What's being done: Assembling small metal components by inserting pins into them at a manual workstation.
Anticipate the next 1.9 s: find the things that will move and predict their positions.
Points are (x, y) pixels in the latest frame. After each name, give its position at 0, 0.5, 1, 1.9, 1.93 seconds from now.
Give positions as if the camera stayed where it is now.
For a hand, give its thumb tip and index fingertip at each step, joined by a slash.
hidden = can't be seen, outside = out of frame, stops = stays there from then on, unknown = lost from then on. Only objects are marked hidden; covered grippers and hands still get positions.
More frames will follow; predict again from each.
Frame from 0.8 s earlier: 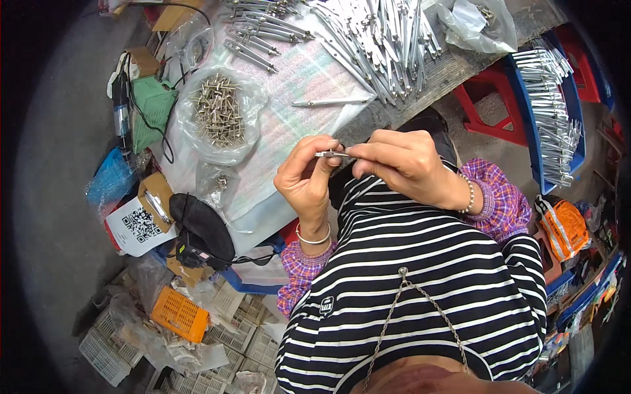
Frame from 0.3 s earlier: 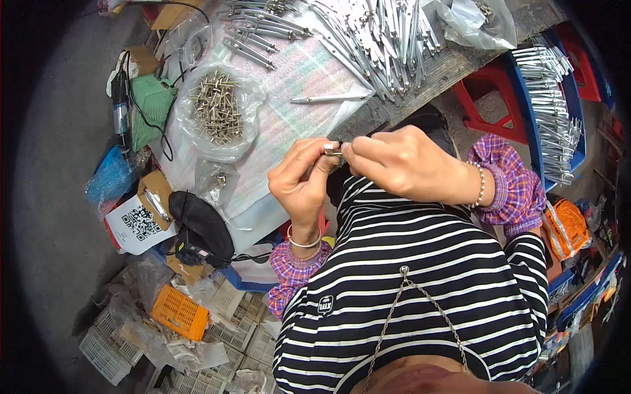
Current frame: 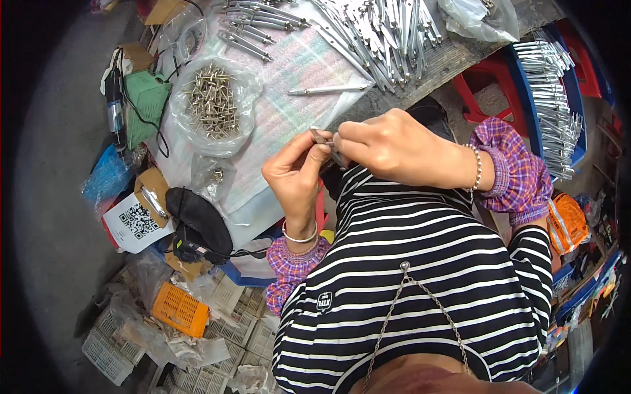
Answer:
flat silver metal strip: (332, 149) (326, 148) (328, 150) (303, 145) (296, 149)
small metal pin: (327, 143) (322, 142) (323, 142) (298, 147) (290, 149)
left hand: (325, 144)/(321, 132) (320, 141)/(316, 131) (323, 143)/(317, 130) (292, 145)/(286, 136) (282, 148)/(278, 139)
right hand: (359, 153)/(346, 145) (348, 150)/(331, 137) (343, 148)/(336, 139) (335, 117)/(322, 106) (336, 105)/(321, 93)

